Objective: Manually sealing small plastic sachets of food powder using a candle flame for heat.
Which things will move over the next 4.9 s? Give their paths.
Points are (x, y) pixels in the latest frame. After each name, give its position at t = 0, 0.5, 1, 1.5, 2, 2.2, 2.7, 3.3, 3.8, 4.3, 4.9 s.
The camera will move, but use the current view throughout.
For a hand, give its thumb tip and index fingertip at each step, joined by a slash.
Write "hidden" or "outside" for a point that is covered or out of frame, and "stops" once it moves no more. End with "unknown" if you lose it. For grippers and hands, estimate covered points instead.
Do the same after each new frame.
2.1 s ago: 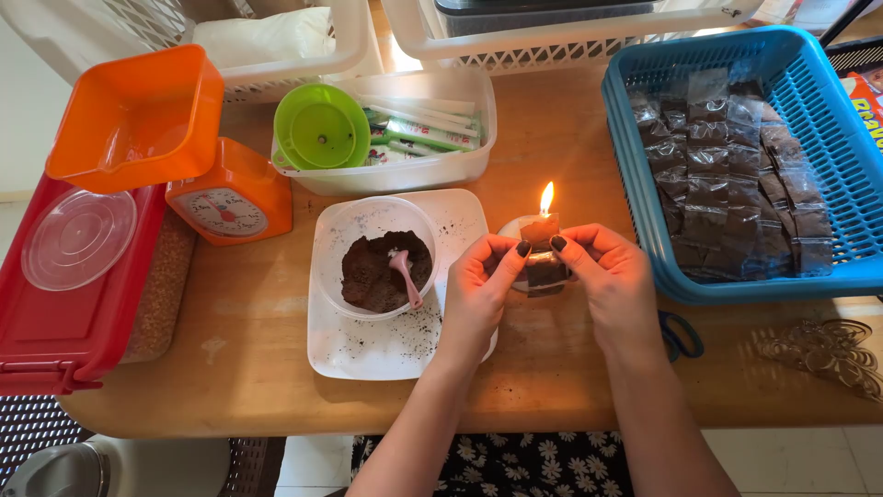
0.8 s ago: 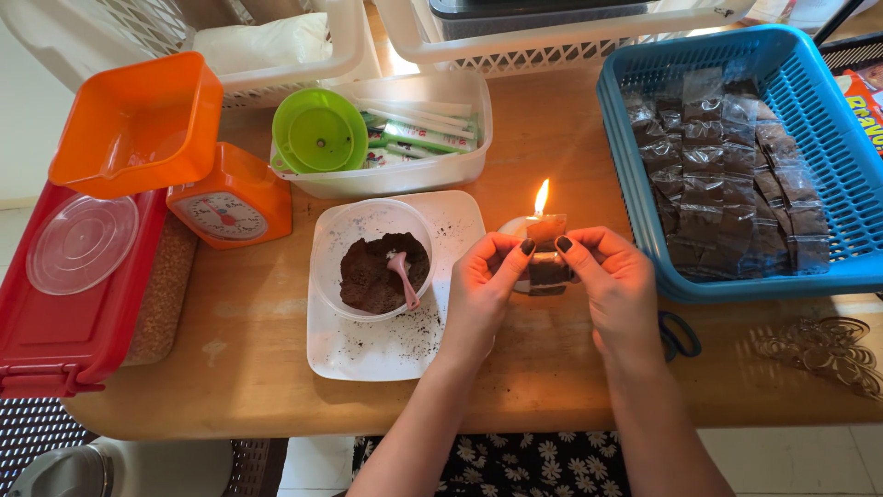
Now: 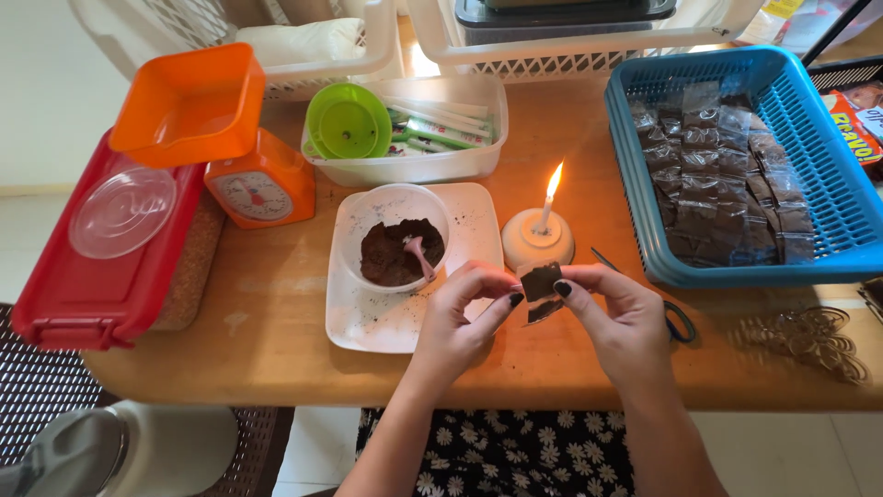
clear plastic sachet strip with brown powder: (541, 284) (513, 360) (518, 352) (538, 359) (538, 373) (536, 378) (539, 367) (537, 379) (533, 381) (540, 391) (544, 393)
left hand: (517, 296)/(520, 283) (449, 313)/(458, 288) (495, 358)/(473, 288) (515, 361)/(521, 316) (532, 364)/(542, 339) (525, 362)/(530, 334) (515, 349)/(530, 347) (524, 374)/(522, 336) (534, 373)/(536, 357) (528, 377)/(531, 368) (518, 370)/(535, 363)
right hand: (555, 283)/(547, 271) (525, 355)/(514, 345) (536, 352)/(527, 339) (557, 358)/(551, 336) (553, 361)/(553, 332) (559, 358)/(555, 339) (557, 348)/(550, 344) (555, 357)/(547, 352) (550, 364)/(541, 355) (554, 365)/(546, 368) (572, 365)/(561, 372)

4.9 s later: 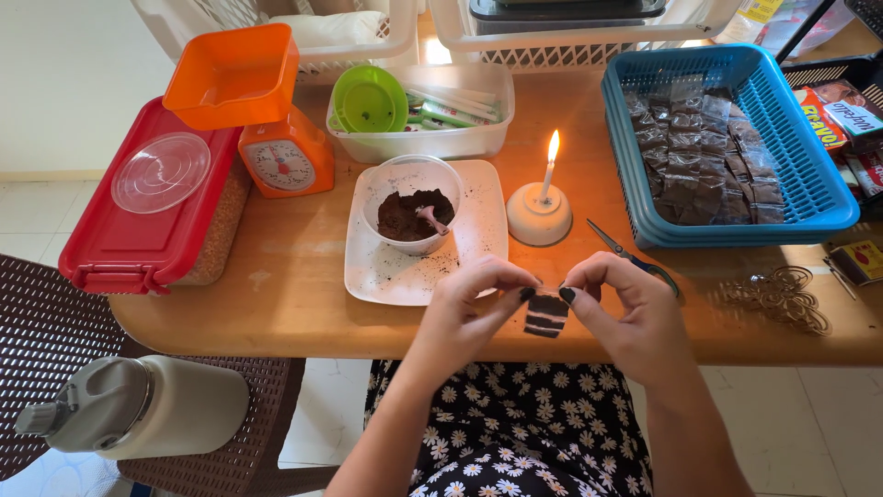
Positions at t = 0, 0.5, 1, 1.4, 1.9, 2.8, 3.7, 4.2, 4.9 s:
clear plastic sachet strip with brown powder: (546, 309) (551, 310) (559, 289) (555, 244) (551, 222) (542, 201) (564, 198) (568, 204) (537, 272)
left hand: (526, 288)/(540, 280) (540, 288)/(538, 292) (514, 261)/(524, 256) (542, 238)/(550, 229) (541, 205)/(546, 203) (531, 184)/(535, 187) (553, 182)/(555, 183) (557, 199)/(557, 192) (464, 234)/(471, 218)
right hand: (571, 290)/(561, 294) (564, 288)/(564, 300) (581, 267)/(578, 271) (576, 223)/(567, 219) (561, 213)/(556, 210) (550, 187)/(545, 198) (579, 186)/(573, 193) (578, 200)/(573, 204) (556, 279)/(546, 272)

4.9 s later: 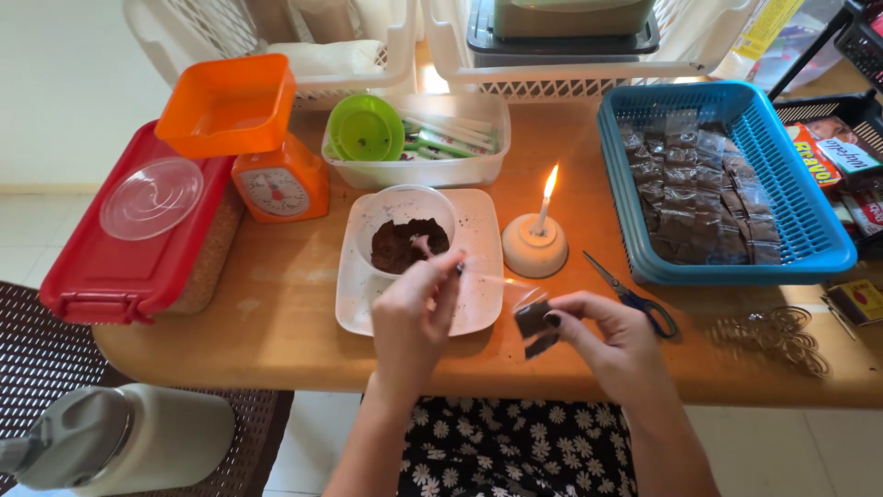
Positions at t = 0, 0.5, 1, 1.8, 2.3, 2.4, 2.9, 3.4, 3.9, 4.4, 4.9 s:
clear plastic sachet strip with brown powder: (531, 315) (461, 331) (449, 331) (390, 324) (389, 324) (389, 324) (389, 323) (387, 324) (395, 322) stops
small pink plastic spoon: (424, 247) hidden hidden (427, 248) (437, 243) (438, 242) (424, 246) (451, 247) (465, 241) stops
left hand: (457, 274)/(464, 258) (441, 282)/(439, 247) (442, 298)/(403, 232) (361, 273)/(378, 270) (360, 268)/(377, 265) (356, 267)/(374, 265) (359, 269)/(377, 267) (354, 270)/(372, 265) (370, 269)/(387, 265) (381, 269)/(396, 263) (382, 267)/(397, 259)
right hand: (551, 320)/(540, 313) (483, 339)/(467, 329) (453, 298)/(443, 303) (435, 253)/(432, 248) (476, 227)/(455, 226) (483, 230)/(460, 229) (440, 246)/(420, 242) (499, 231)/(473, 236) (505, 237)/(492, 232) stops

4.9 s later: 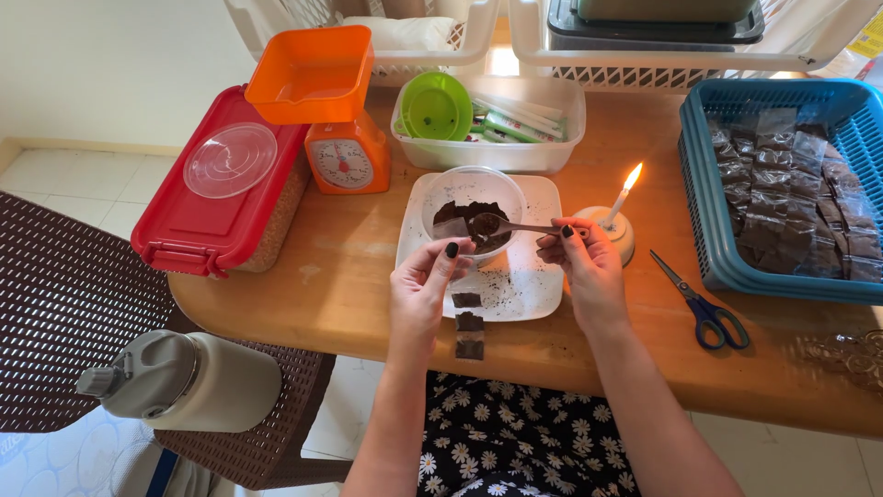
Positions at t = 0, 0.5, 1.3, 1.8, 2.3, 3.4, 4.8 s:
clear plastic sachet strip with brown powder: (466, 300) (464, 299) (450, 303) (453, 303) (451, 302) (450, 287) (452, 284)
small pink plastic spoon: (521, 226) (522, 220) (519, 226) (521, 227) (517, 206) (498, 171) (501, 150)
right hand: (567, 229)/(555, 222) (574, 221)/(559, 215) (567, 222)/(552, 218) (565, 226)/(551, 221) (574, 196)/(557, 196) (552, 122)/(536, 134) (523, 118)/(511, 132)

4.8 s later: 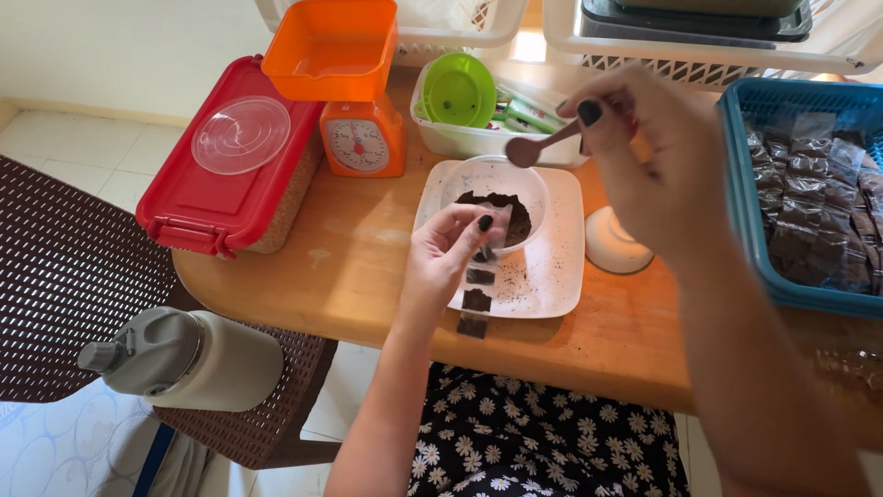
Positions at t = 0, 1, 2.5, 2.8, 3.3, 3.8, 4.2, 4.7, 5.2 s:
clear plastic sachet strip with brown powder: (480, 276) (616, 329) (645, 344) (643, 354) (647, 360) (651, 355) (640, 360) (642, 368) (649, 354)
small pink plastic spoon: (556, 137) (505, 221) stops
left hand: (486, 224)/(491, 220) (619, 321)/(613, 237) (622, 326)/(614, 301) (629, 325)/(653, 319) (627, 341)/(643, 325) (646, 337)/(651, 325) (638, 338)/(642, 332) (633, 338)/(635, 333) (625, 328)/(635, 303)
right hand: (584, 103)/(565, 117) (630, 291)/(627, 304) (665, 336)/(667, 323) (673, 332)/(672, 314) (671, 343)/(669, 339) (672, 341)/(673, 325) (659, 334)/(654, 332) (676, 339)/(667, 342) (678, 331)/(670, 338)

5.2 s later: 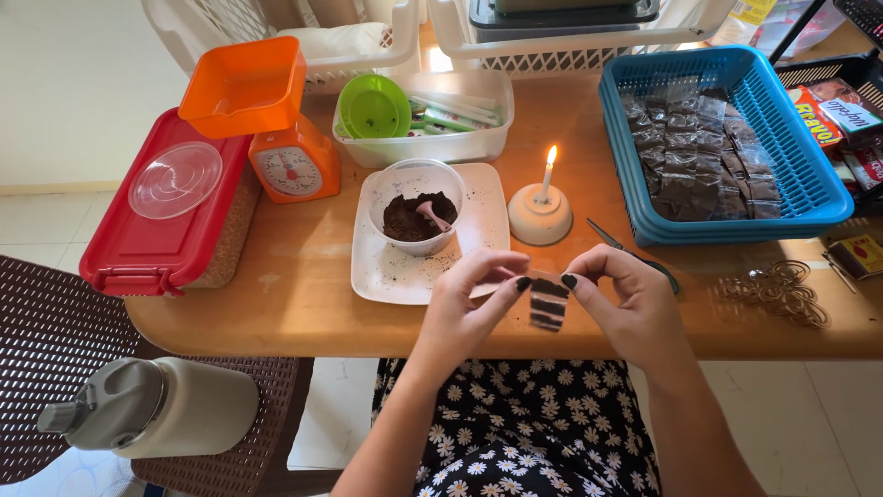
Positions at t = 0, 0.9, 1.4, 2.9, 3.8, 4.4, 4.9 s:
clear plastic sachet strip with brown powder: (548, 300) (555, 297) (556, 254) (543, 211) (559, 204) (569, 203) (552, 232)
left hand: (521, 280)/(528, 258) (519, 270)/(526, 262) (545, 246)/(550, 237) (529, 193)/(532, 193) (549, 186)/(553, 189) (556, 195)/(559, 195) (550, 213)/(554, 207)
right hand: (570, 276)/(563, 282) (580, 272)/(577, 282) (582, 222)/(574, 217) (542, 176)/(541, 196) (565, 175)/(559, 190) (576, 182)/(569, 196) (574, 221)/(566, 207)

